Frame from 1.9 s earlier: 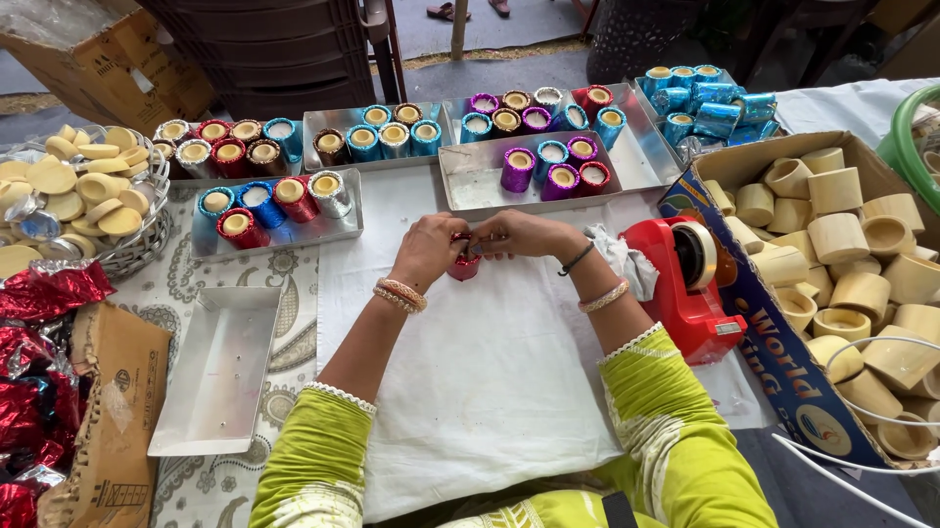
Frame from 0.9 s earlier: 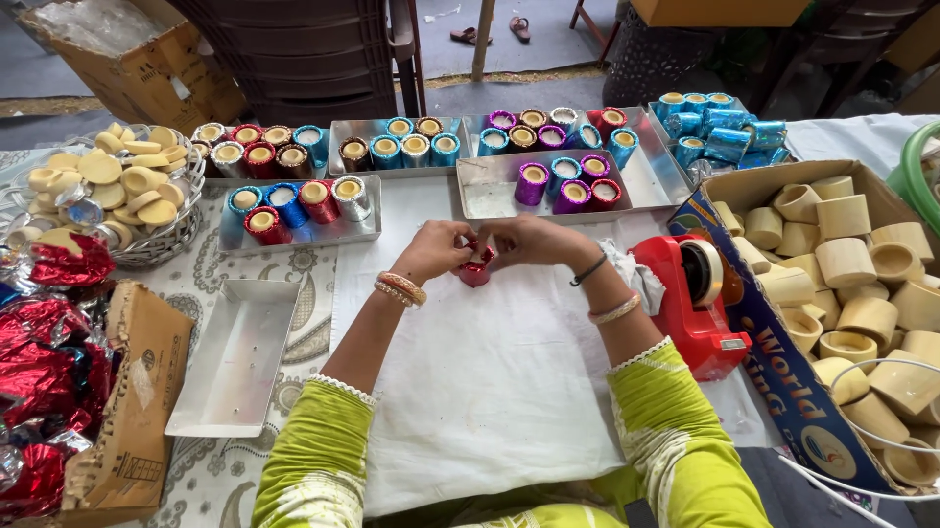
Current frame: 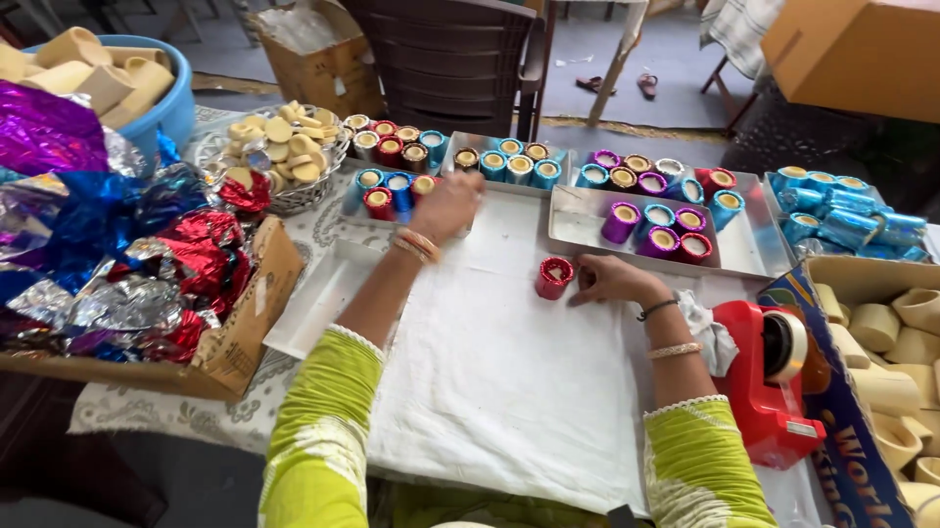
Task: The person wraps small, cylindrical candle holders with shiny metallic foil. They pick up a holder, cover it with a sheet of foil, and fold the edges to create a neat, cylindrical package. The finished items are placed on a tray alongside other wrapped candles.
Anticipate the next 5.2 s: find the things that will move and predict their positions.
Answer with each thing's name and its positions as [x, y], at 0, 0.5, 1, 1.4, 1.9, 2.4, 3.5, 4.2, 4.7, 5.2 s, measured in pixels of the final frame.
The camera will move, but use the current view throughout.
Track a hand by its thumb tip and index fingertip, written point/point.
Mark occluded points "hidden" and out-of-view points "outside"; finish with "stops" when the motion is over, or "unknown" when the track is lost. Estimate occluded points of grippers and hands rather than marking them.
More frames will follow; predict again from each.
red foil-wrapped candle holder: [554, 279] [554, 279] [554, 279] [554, 279] [554, 279] [554, 279] [559, 283] [558, 280] [536, 243] [432, 191]
white tealight candle: hidden hidden hidden hidden [556, 237] [573, 267] [569, 273] [566, 276] [541, 237] [436, 186]
left hand: [476, 198]/[477, 191] [304, 146]/[301, 135] [274, 155]/[248, 115] [280, 143]/[264, 122] [550, 248]/[554, 223] [567, 278]/[566, 259] [553, 281]/[571, 269] [563, 301]/[575, 253] [543, 266]/[548, 213] [446, 205]/[433, 171]

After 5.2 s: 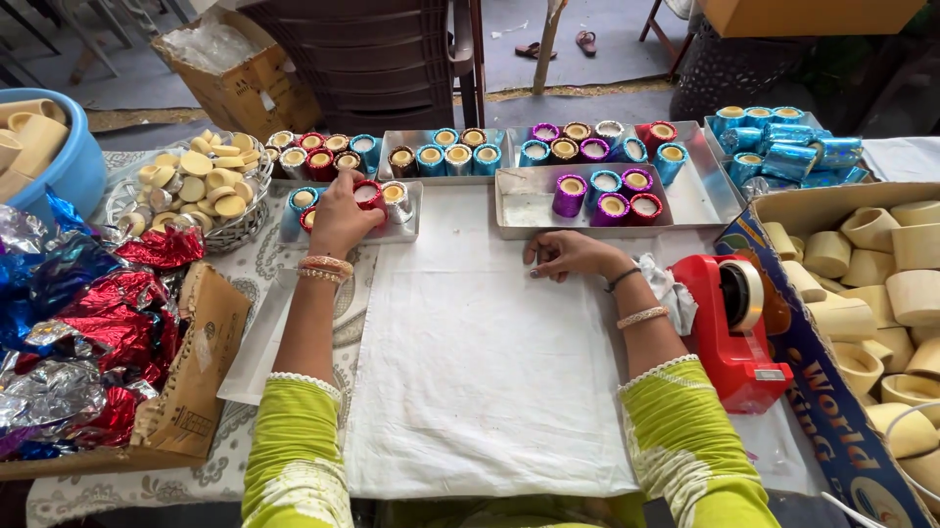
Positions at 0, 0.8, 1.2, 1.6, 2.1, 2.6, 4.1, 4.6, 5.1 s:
red foil-wrapped candle holder: [367, 198] [478, 178] [523, 171] [531, 199] [516, 189] [487, 104] [680, 175] [663, 174] [663, 174]
white tealight candle: [366, 194] [476, 173] [521, 166] [529, 197] [518, 185] [492, 101] [683, 168] [667, 167] [667, 167]
left hand: [380, 211]/[360, 178] [490, 193]/[475, 154] [533, 190]/[522, 144] [543, 225]/[521, 154] [512, 216]/[485, 146] [555, 264]/[546, 254] [517, 256]/[513, 251] [513, 259]/[511, 252] [509, 254]/[505, 249]
right hand: [531, 275]/[530, 265] [531, 280]/[530, 271] [531, 280]/[530, 273] [529, 219]/[536, 175] [500, 208]/[508, 171] [471, 125]/[485, 87] [695, 178]/[713, 157] [798, 146]/[801, 145] [865, 214]/[875, 194]

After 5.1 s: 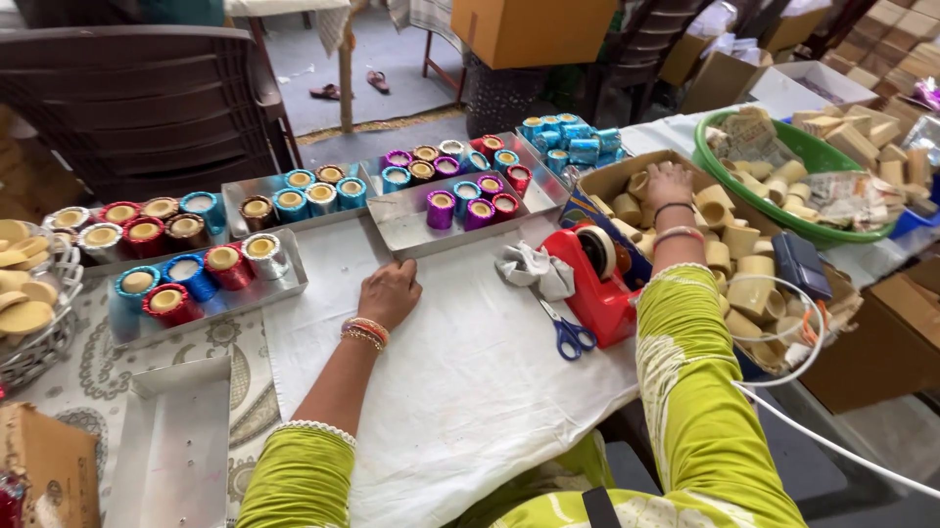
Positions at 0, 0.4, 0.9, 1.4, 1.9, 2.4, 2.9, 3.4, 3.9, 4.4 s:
bare wooden candle holder: hidden [643, 163] [428, 242] [418, 267] [399, 266] [398, 275] [377, 240] [420, 242] [428, 249] [391, 299]
white wiping rag: [535, 270] [535, 270] [535, 270] [523, 268] [418, 240] [434, 241] [462, 231] [449, 239] [456, 275] [496, 275]
left hand: [414, 281]/[407, 277] [414, 278]/[409, 277] [440, 273]/[426, 224] [437, 283]/[423, 250] [423, 271]/[394, 246] [412, 300]/[419, 257] [388, 232]/[378, 215] [424, 244]/[418, 245] [446, 268]/[431, 254] [404, 302]/[407, 275]
right hand: [651, 182]/[652, 166] [648, 156]/[653, 154] [440, 243]/[443, 224] [517, 269]/[508, 252] [417, 273]/[402, 263] [425, 268]/[408, 263] [471, 211]/[464, 215] [446, 228]/[431, 216] [429, 241]/[419, 252] [463, 267]/[473, 263]

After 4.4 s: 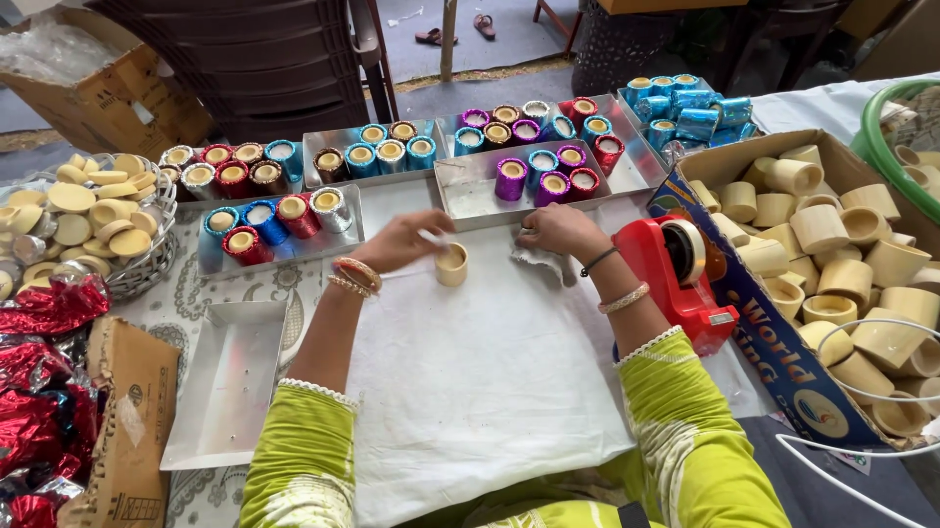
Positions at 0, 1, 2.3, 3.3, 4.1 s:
white wiping rag: [540, 257] [522, 264] [540, 280] stops
red foil scrap: [56, 308] [56, 308] [56, 308] [56, 308] [14, 296]
left hand: [450, 268]/[457, 241] [167, 245]/[173, 247] outside outside [10, 347]/outside
right hand: [519, 239]/[532, 236] [500, 243]/[510, 235] [481, 202]/[500, 210] [432, 225]/[445, 232] [193, 370]/[157, 332]

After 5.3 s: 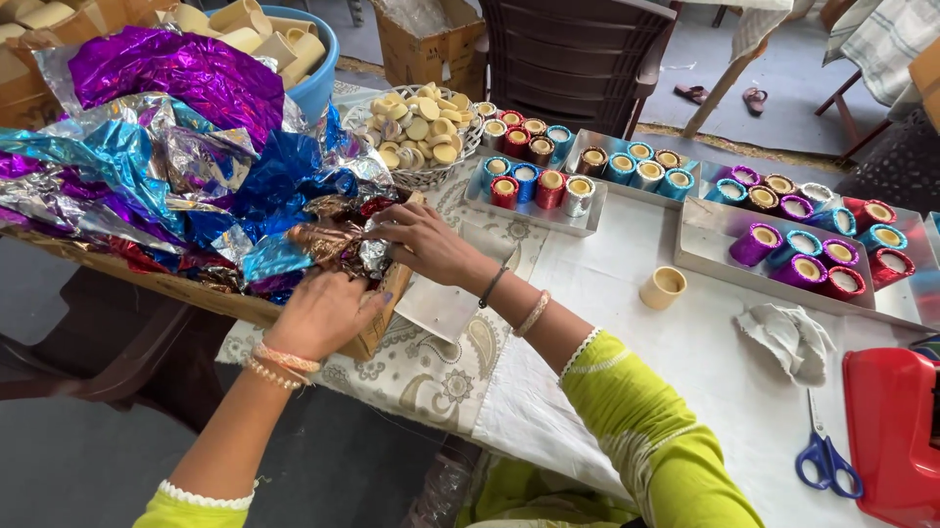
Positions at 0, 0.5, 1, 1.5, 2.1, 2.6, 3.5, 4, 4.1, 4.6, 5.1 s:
copper foil sheet: [329, 239] [329, 239] [312, 185] [380, 217] [542, 219] [584, 230] [658, 246] [652, 249] [654, 248] [659, 258] [660, 247]
light blue foil scrap: [275, 257] [275, 257] [275, 257] [327, 234] [359, 220] [366, 220] [379, 255] [379, 252] [376, 260] [369, 237] [369, 237]
left hand: [382, 298]/[355, 302] [317, 252]/[330, 221] [277, 164]/[270, 182] [341, 201]/[334, 200] [372, 272]/[387, 254] [367, 263]/[384, 248] [361, 252]/[375, 244] [364, 261]/[381, 240] [371, 255]/[382, 244] [639, 261]/[643, 207] [631, 223]/[638, 221]
right hand: [395, 250]/[365, 238] [385, 260]/[364, 248] [360, 296]/[361, 284] [393, 237]/[403, 189] [556, 216]/[553, 203] [596, 223]/[594, 212] [666, 237]/[663, 224] [661, 240]/[657, 227] [663, 239]/[660, 226] [661, 249]/[662, 237] [679, 240]/[683, 216]

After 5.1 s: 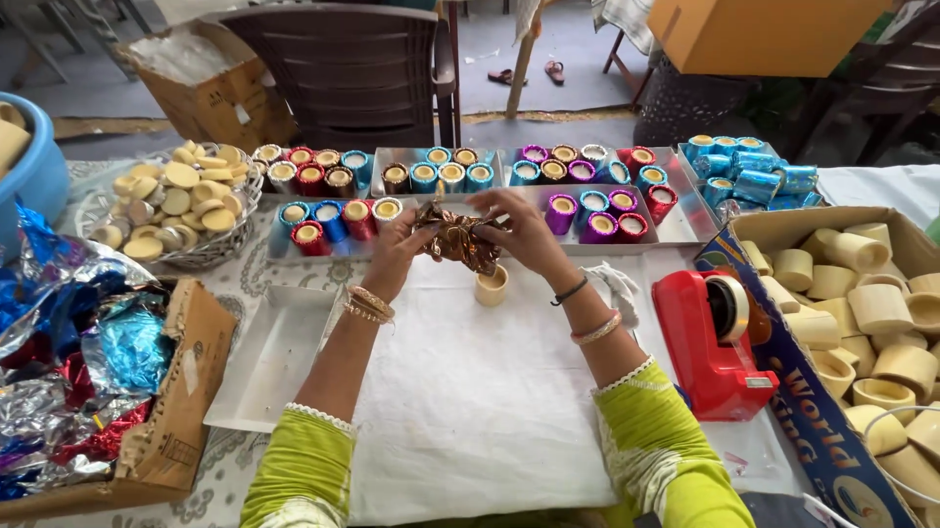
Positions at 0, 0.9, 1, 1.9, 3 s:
left hand: [435, 224]/[441, 220] [448, 240]/[429, 206] [449, 243]/[430, 206] [453, 251]/[432, 210] [480, 250]/[453, 233]
right hand: [477, 227]/[472, 204] [462, 248]/[454, 233] [463, 244]/[458, 231] [489, 213]/[482, 212] [465, 230]/[468, 224]

